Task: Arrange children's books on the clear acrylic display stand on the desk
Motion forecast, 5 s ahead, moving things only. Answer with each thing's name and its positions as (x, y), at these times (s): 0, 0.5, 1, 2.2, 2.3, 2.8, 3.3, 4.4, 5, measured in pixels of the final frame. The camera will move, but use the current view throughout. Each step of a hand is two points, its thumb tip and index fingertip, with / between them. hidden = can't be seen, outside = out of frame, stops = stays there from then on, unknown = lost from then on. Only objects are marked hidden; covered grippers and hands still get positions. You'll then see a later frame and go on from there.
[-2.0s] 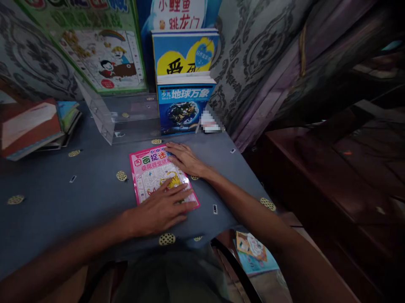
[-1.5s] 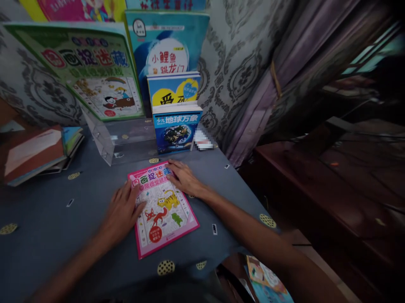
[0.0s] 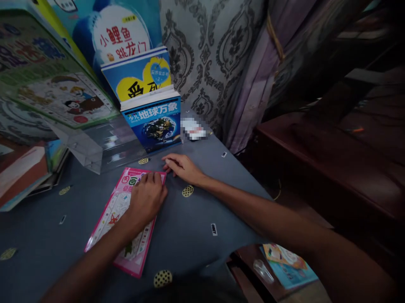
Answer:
pink picture book with tiger and fox: (125, 215) (129, 216) (133, 215) (128, 205) (128, 205) (127, 206) (127, 207) stops
left hand: (163, 182)/(160, 181) (158, 179)/(156, 183) (156, 191)/(160, 180) (143, 240)/(147, 221) (143, 241)/(147, 221) (139, 241)/(148, 222) (139, 242)/(148, 222) (104, 208)/(99, 194) (106, 203)/(111, 194)
right hand: (166, 161)/(160, 161) (165, 160)/(160, 161) (163, 166)/(165, 174) (149, 188)/(145, 188) (149, 190)/(145, 192) (152, 195)/(149, 198) (152, 196)/(150, 198) (128, 204)/(131, 183) (133, 187)/(137, 169)

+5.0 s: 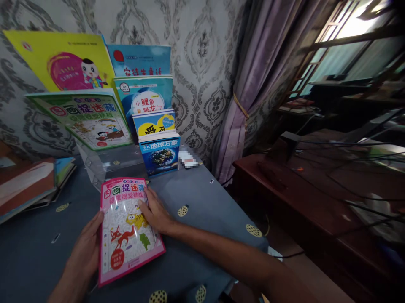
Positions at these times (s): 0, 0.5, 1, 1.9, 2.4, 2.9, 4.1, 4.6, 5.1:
pink picture book with tiger and fox: (128, 226) (114, 202) (121, 205) (85, 162) (80, 97) (89, 111) (100, 124) stops
left hand: (110, 216)/(115, 208) (87, 193)/(93, 191) (80, 200)/(95, 195) unknown
right hand: (137, 202)/(140, 188) (139, 189)/(137, 187) (144, 206)/(135, 200) (114, 161)/(112, 163) (99, 100)/(92, 87) (109, 109)/(101, 99) (115, 112)/(96, 77) (109, 111)/(92, 82) (110, 121)/(97, 108)

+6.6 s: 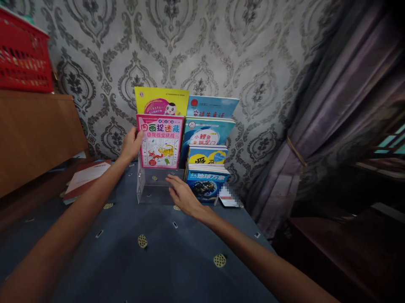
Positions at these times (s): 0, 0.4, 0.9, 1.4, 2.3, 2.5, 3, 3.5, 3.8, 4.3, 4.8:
orange-brown picture book: (86, 179) (86, 179) (86, 179) (86, 179) (87, 180) (87, 183) (87, 184) (80, 192) (79, 197) (76, 223) (87, 242)
mint green book with barcode: hidden hidden hidden hidden hidden hidden hidden (90, 176) (88, 181) (85, 192) (84, 201)
left hand: (141, 131)/(142, 135) (140, 132)/(142, 136) (140, 135)/(141, 140) (116, 177)/(106, 166) (95, 197)/(96, 183) (94, 196)/(95, 189) (114, 179)/(101, 175) (108, 197)/(96, 182) (92, 214)/(93, 193) (73, 248)/(92, 219) (64, 289)/(101, 245)
right hand: (170, 188)/(162, 179) (169, 188)/(160, 179) (166, 196)/(158, 188) (165, 220)/(158, 211) (168, 228)/(161, 224) (167, 229)/(161, 225) (167, 229)/(160, 228) (167, 230)/(159, 229) stops

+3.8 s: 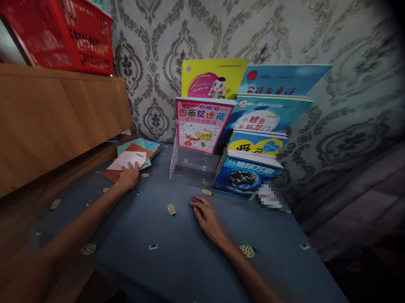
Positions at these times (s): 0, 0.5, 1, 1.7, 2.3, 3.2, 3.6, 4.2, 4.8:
orange-brown picture book: (128, 162) (126, 180) (133, 194) (188, 248) (199, 264) (219, 236) (241, 228) (220, 233) (213, 232)
mint green book with barcode: (133, 153) (131, 161) (130, 167) (135, 168) stops
left hand: (135, 178)/(136, 163) (123, 197)/(135, 181) (118, 220)/(141, 201) (147, 259)/(186, 258) (157, 260)/(197, 271) (188, 233)/(195, 234) (207, 212)/(202, 213) (200, 217)/(191, 203) (188, 205)/(193, 201)
right hand: (195, 208)/(187, 205) (194, 208)/(186, 205) (194, 209)/(186, 206) (177, 232)/(169, 221) (186, 223)/(181, 207) (252, 277)/(242, 243) (257, 252)/(246, 235) (235, 232)/(237, 240) (187, 207)/(186, 193)

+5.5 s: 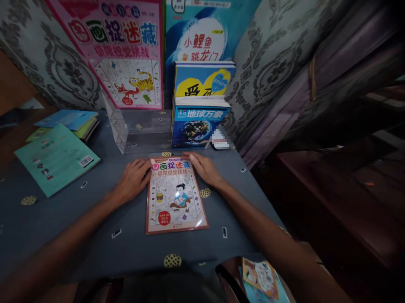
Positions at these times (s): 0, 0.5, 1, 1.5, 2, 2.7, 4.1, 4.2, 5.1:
orange-brown picture book: (175, 193) (175, 193) (175, 193) (175, 193) (162, 194) (157, 195) (155, 194) stops
left hand: (152, 171)/(155, 169) (171, 165)/(175, 164) (170, 166)/(175, 164) (171, 166)/(175, 164) (166, 165)/(169, 163) (183, 176)/(180, 168) (182, 170)/(177, 172) (183, 172)/(178, 172) (175, 182)/(179, 171)
right hand: (189, 156)/(181, 155) (202, 173)/(190, 185) (147, 256)/(139, 235) (174, 235)/(168, 215) (180, 231)/(175, 215) (190, 166)/(184, 157) (193, 165)/(187, 156) (193, 166)/(187, 157) (191, 168)/(185, 166)

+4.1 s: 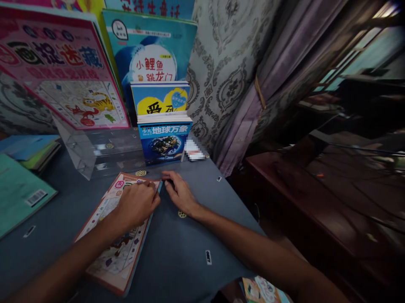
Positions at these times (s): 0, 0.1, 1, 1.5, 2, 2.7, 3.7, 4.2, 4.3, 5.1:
left hand: (155, 191)/(151, 192) (155, 192)/(152, 192) (148, 206)/(153, 191) (112, 292)/(135, 239) (146, 262)/(150, 236) (146, 260)/(148, 237) (142, 253)/(150, 235) (146, 260)/(149, 239) (147, 261)/(149, 237) (129, 226)/(133, 207)
right hand: (166, 183)/(159, 174) (166, 183)/(158, 175) (164, 187)/(158, 185) (155, 194)/(148, 184) (148, 203)/(142, 194) (148, 211)/(142, 208) (149, 213)/(140, 211) (145, 228)/(135, 231) (144, 225)/(135, 227) (138, 201)/(135, 187)

